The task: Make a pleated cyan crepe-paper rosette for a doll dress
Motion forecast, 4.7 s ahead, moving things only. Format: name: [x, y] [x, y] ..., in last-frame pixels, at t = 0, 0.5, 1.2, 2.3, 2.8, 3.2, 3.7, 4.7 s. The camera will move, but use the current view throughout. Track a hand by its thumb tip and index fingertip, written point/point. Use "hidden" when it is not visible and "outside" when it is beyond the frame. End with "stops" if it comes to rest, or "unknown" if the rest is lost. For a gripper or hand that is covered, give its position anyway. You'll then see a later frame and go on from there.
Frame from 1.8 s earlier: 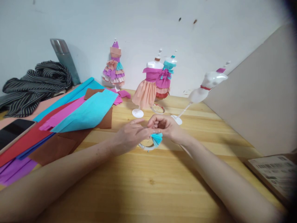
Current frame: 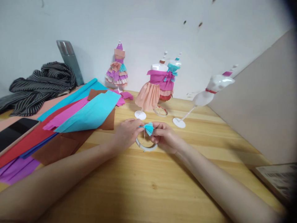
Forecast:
pleated cyan crepe-paper rosette: [148, 129] [148, 128] [150, 130] [145, 127] [143, 129] [143, 130] [145, 124] [145, 122]
left hand: [143, 127]/[143, 129] [143, 128]/[143, 130] [145, 133]/[145, 135] [141, 112]/[145, 127] [141, 111]/[144, 128] [146, 124]/[144, 127] [150, 136]/[148, 132] [149, 132]/[145, 130]
right hand: [150, 134]/[148, 130] [149, 131]/[143, 126] [152, 131]/[151, 134] [147, 130]/[149, 131] [146, 132]/[146, 133] [147, 131]/[146, 134] [148, 127]/[149, 128] [148, 125]/[149, 127]

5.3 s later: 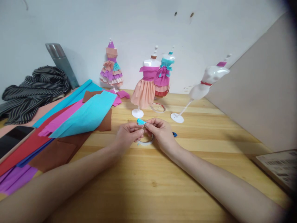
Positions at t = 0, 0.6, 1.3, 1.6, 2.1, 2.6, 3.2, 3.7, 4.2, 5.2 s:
pleated cyan crepe-paper rosette: [141, 123] [140, 123] [141, 124] [141, 124] [139, 128] [141, 127] [141, 123] [145, 122] [147, 119] [153, 120]
thin white tape roll: [144, 138] [144, 138] [144, 138] [144, 138] [144, 138] [144, 138] [144, 138] [144, 138] [144, 138] [150, 130]
left hand: [147, 132]/[145, 129] [148, 132]/[146, 131] [147, 133]/[145, 131] [151, 135]/[146, 131] [148, 135]/[140, 134] [149, 135]/[143, 134] [149, 133]/[144, 133] [147, 133]/[147, 129] [147, 134]/[140, 132] [138, 127]/[137, 125]
right hand: [144, 124]/[146, 126] [144, 125]/[147, 127] [147, 125]/[146, 128] [147, 125]/[146, 128] [143, 128]/[144, 130] [145, 129]/[145, 130] [144, 125]/[145, 127] [150, 124]/[149, 126] [155, 121]/[152, 124] [159, 121]/[159, 123]

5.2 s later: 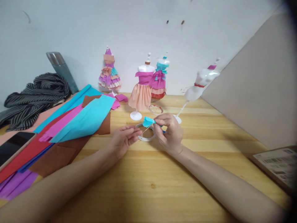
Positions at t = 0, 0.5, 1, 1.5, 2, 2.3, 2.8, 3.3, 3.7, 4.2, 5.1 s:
pleated cyan crepe-paper rosette: [149, 122] [148, 125] [147, 125] [148, 124] [148, 125] [145, 126] [142, 127] [143, 127] [142, 128] stops
thin white tape roll: [147, 132] [144, 132] [143, 131] [143, 131] [144, 139] stops
left hand: [136, 129]/[135, 127] [132, 128]/[132, 126] [132, 127]/[130, 125] [131, 127]/[129, 125] [133, 122]/[133, 119] [147, 137]/[148, 120] [143, 134]/[144, 122] [139, 134]/[145, 128] [139, 134]/[145, 123] [139, 132]/[146, 128] [138, 133]/[145, 121]
right hand: [155, 123]/[155, 125] [155, 127]/[154, 128] [154, 127]/[154, 128] [155, 126]/[155, 127] [154, 125]/[154, 127] [151, 126]/[151, 128] [148, 127]/[149, 130] [147, 128]/[147, 132] [146, 128]/[146, 129] stops

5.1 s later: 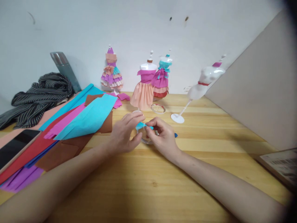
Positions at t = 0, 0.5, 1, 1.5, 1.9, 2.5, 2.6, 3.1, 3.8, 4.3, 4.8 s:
pleated cyan crepe-paper rosette: [142, 126] [142, 128] [142, 128] [142, 129] [142, 129] [145, 131] [146, 130] [146, 130] [150, 135] [150, 136] [148, 130]
left hand: [140, 131]/[147, 120] [139, 129]/[142, 126] [140, 130]/[141, 130] [138, 130]/[139, 131] [139, 129]/[139, 132] [139, 130]/[139, 133] [139, 129]/[139, 133] [138, 130]/[139, 132] [139, 132]/[145, 133] stops

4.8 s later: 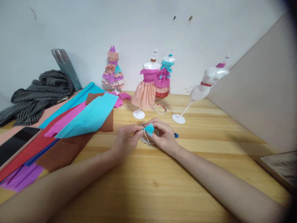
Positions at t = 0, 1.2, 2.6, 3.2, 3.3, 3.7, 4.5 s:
pleated cyan crepe-paper rosette: [149, 129] [145, 126] [144, 127] [142, 128] hidden hidden hidden
right hand: [146, 131]/[146, 132] [147, 130]/[148, 135] [147, 131]/[147, 137] [149, 132]/[141, 128] [147, 133]/[138, 131] [145, 132]/[140, 132] [144, 130]/[142, 132]

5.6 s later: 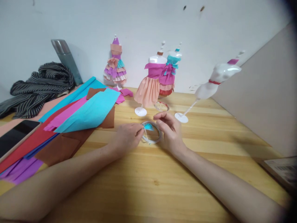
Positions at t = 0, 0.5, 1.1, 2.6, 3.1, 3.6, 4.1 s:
pleated cyan crepe-paper rosette: [148, 126] [143, 121] [142, 120] [146, 123] [149, 125] [140, 117] [140, 116]
left hand: [142, 129]/[142, 135] [137, 123]/[137, 127] [136, 122]/[135, 127] [143, 125]/[144, 130] [148, 130]/[146, 133] [140, 120]/[140, 123] [140, 120]/[140, 124]
right hand: [157, 121]/[155, 121] [143, 132]/[143, 135] [145, 130]/[144, 133] [145, 124]/[149, 127] stops

